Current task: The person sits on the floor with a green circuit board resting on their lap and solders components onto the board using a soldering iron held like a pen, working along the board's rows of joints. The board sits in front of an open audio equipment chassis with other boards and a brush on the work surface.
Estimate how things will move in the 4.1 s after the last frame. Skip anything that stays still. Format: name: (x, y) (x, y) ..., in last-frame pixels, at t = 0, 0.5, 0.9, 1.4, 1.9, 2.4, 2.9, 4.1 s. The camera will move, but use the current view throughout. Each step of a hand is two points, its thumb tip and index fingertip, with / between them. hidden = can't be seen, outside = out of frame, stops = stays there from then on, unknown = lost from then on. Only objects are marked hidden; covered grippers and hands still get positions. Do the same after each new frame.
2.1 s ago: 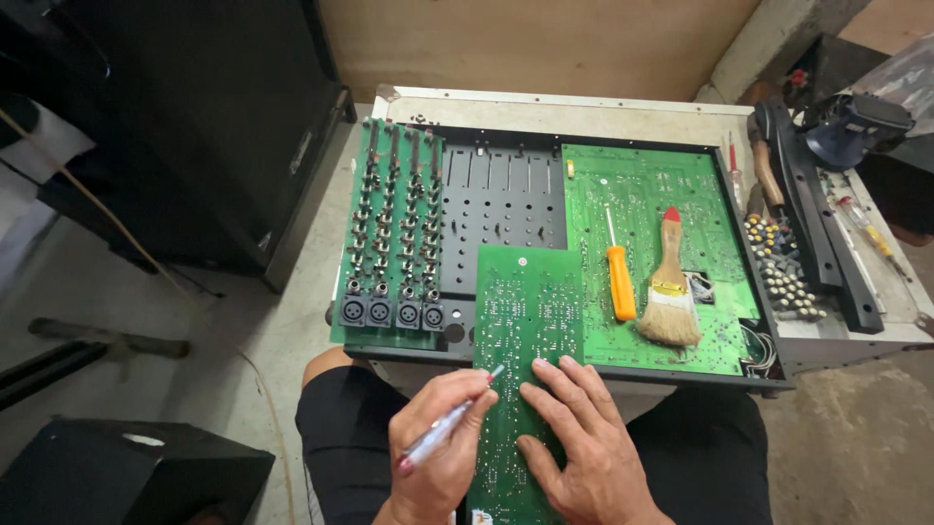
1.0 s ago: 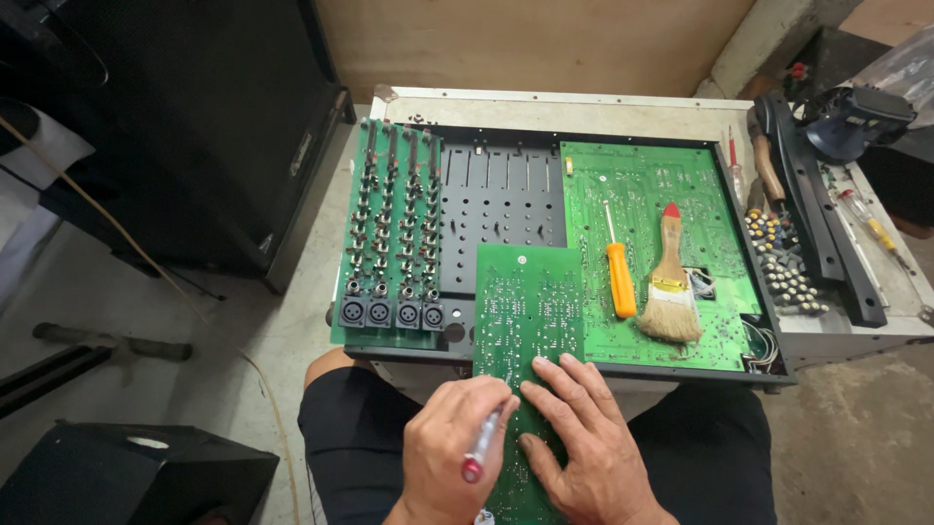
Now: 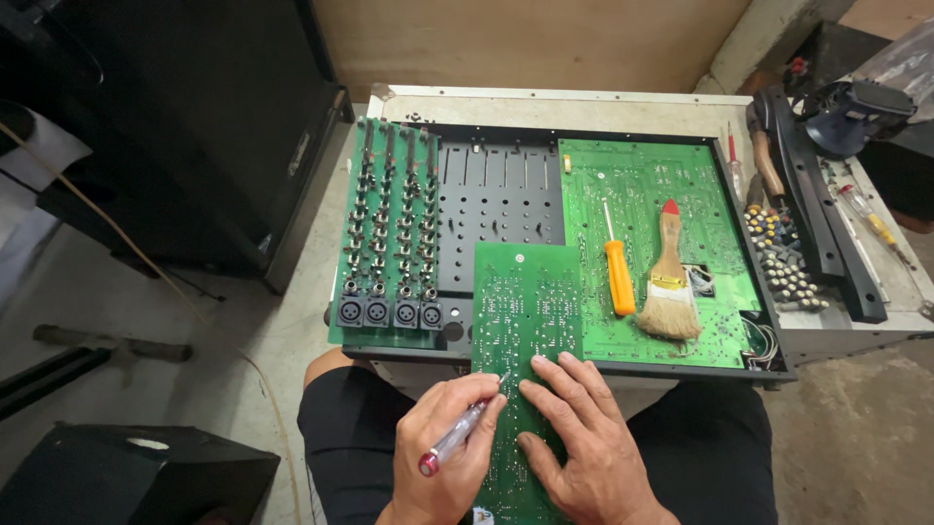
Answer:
clear tester screwdriver with red cap: (458, 430) (470, 437) (481, 433) (462, 425) (488, 447) (486, 440) stops
right hand: (524, 440)/(528, 386) (525, 440)/(527, 385) (526, 439)/(528, 384) (526, 438)/(528, 385) (528, 437)/(527, 381) (525, 435)/(522, 386) (512, 502)/(515, 477) (541, 441)/(559, 379)

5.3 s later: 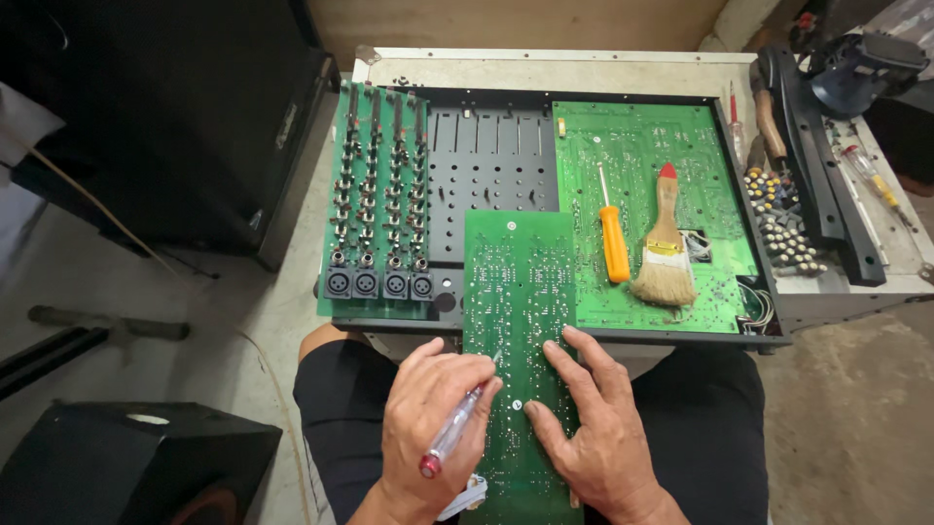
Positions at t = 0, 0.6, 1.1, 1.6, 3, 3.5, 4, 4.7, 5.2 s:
clear tester screwdriver with red cap: (455, 426) (503, 428) (513, 423) (498, 410) (514, 430) (510, 425) (517, 423) (496, 399) (511, 385)
left hand: (497, 382)/(488, 366) (522, 391)/(520, 372) (535, 382)/(528, 364) (528, 365)/(518, 350) (531, 393)/(535, 370) (539, 382)/(531, 367) (544, 384)/(533, 367) (530, 364)/(519, 349) (530, 370)/(528, 354)

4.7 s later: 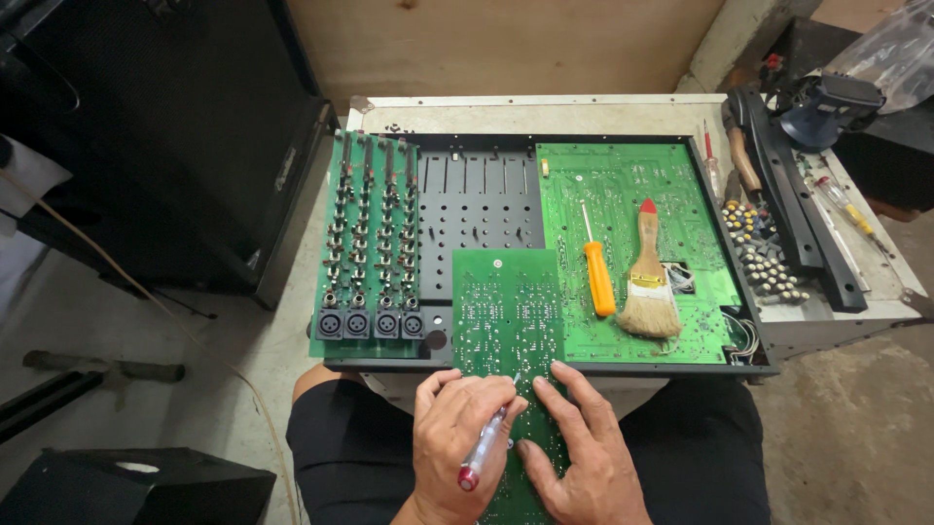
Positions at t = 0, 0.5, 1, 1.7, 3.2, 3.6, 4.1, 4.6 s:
clear tester screwdriver with red cap: (486, 439) (501, 424) (473, 435) (485, 438) (454, 414) (484, 439) (501, 459) (520, 468)
left hand: (519, 402)/(508, 387) (519, 408)/(516, 392) (518, 396)/(506, 383) (521, 399)/(514, 385) (512, 383)/(499, 367) (527, 407)/(512, 393) (532, 417)/(524, 401) (534, 431)/(540, 403)
right hand: (526, 448)/(541, 384) (525, 448)/(541, 382) (526, 449)/(542, 383) (527, 448)/(541, 383) (523, 449)/(549, 380) (529, 448)/(576, 377) (537, 450)/(558, 394) (536, 447)/(552, 404)

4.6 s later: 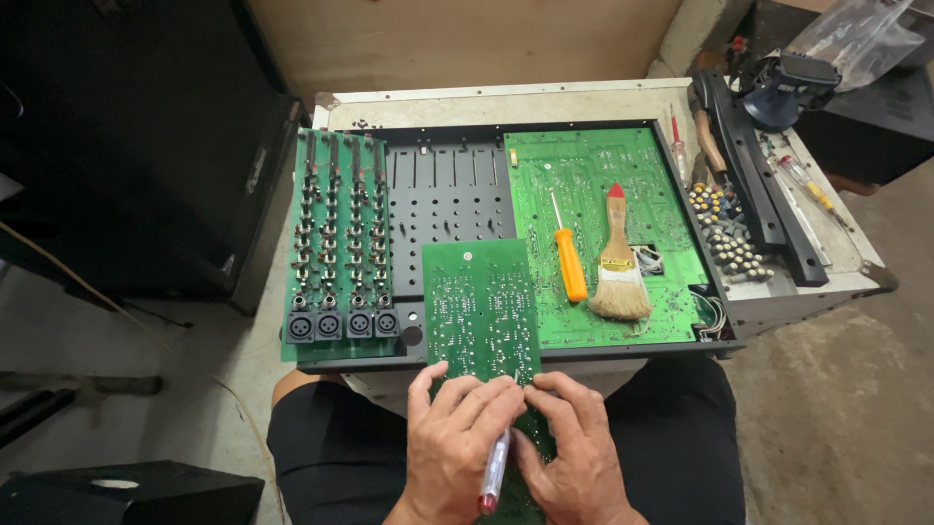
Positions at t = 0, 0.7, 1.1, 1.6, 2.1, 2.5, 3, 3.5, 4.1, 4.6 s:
clear tester screwdriver with red cap: (498, 456) (490, 424) (510, 437) (499, 436) (504, 435) (478, 431) (495, 436) (486, 434) (494, 431) (474, 424)
left hand: (511, 420)/(515, 392) (516, 394)/(509, 379) (519, 403)/(519, 383) (518, 397)/(513, 374) (518, 403)/(521, 375) (514, 385)/(501, 373) (516, 391)/(508, 377) (512, 389)/(504, 368) (518, 390)/(511, 371) (514, 380)/(499, 366)

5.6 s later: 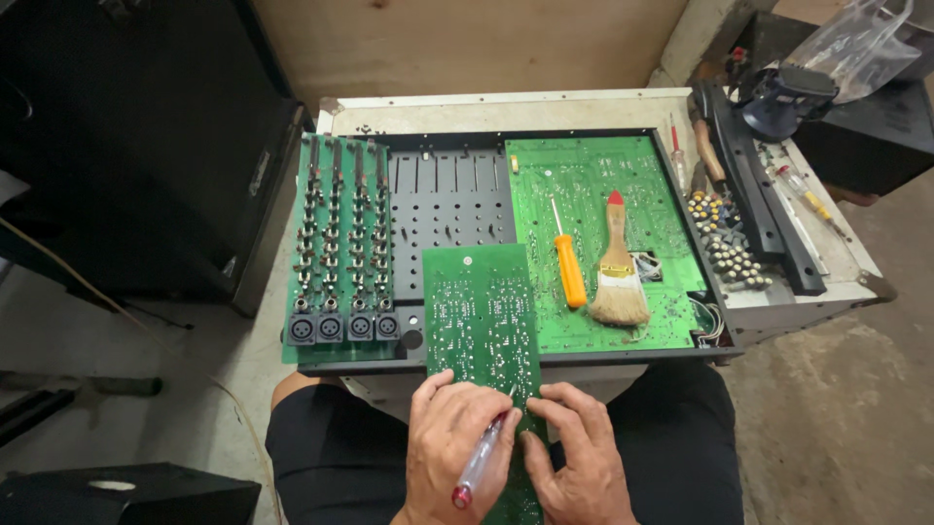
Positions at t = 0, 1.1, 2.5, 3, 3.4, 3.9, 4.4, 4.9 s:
clear tester screwdriver with red cap: (482, 454) (513, 472) (501, 449) (506, 459) (491, 456) (492, 446) (509, 458) (519, 463)
left hand: (514, 415)/(504, 403) (525, 424)/(521, 401) (528, 410)/(521, 400) (527, 414)/(525, 397) (523, 407)/(518, 388) (527, 407)/(515, 393) (524, 420)/(521, 393) (527, 421)/(529, 395)

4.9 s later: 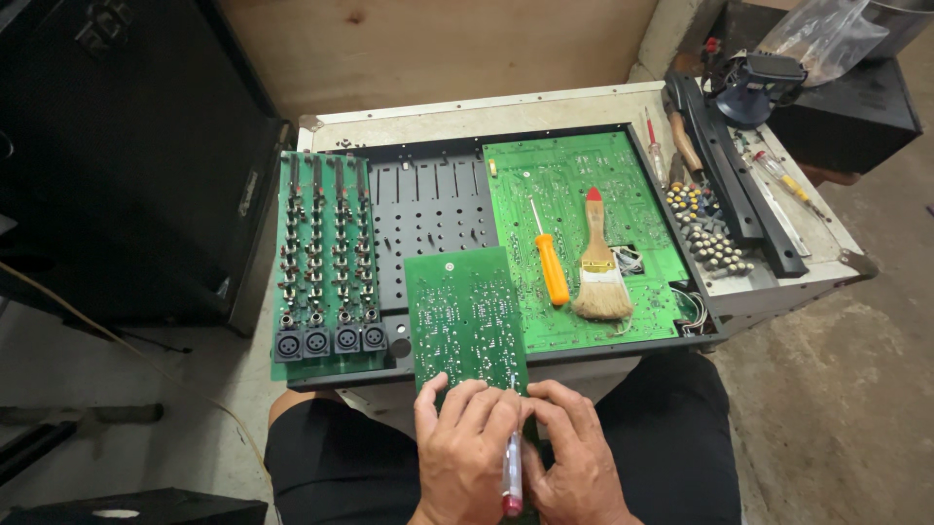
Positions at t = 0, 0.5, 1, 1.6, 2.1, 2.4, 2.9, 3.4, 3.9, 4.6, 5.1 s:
clear tester screwdriver with red cap: (512, 462) (519, 458) (520, 457) (518, 451) (515, 439) (484, 450) (495, 448) (511, 460) (514, 458) (500, 445) (497, 444)

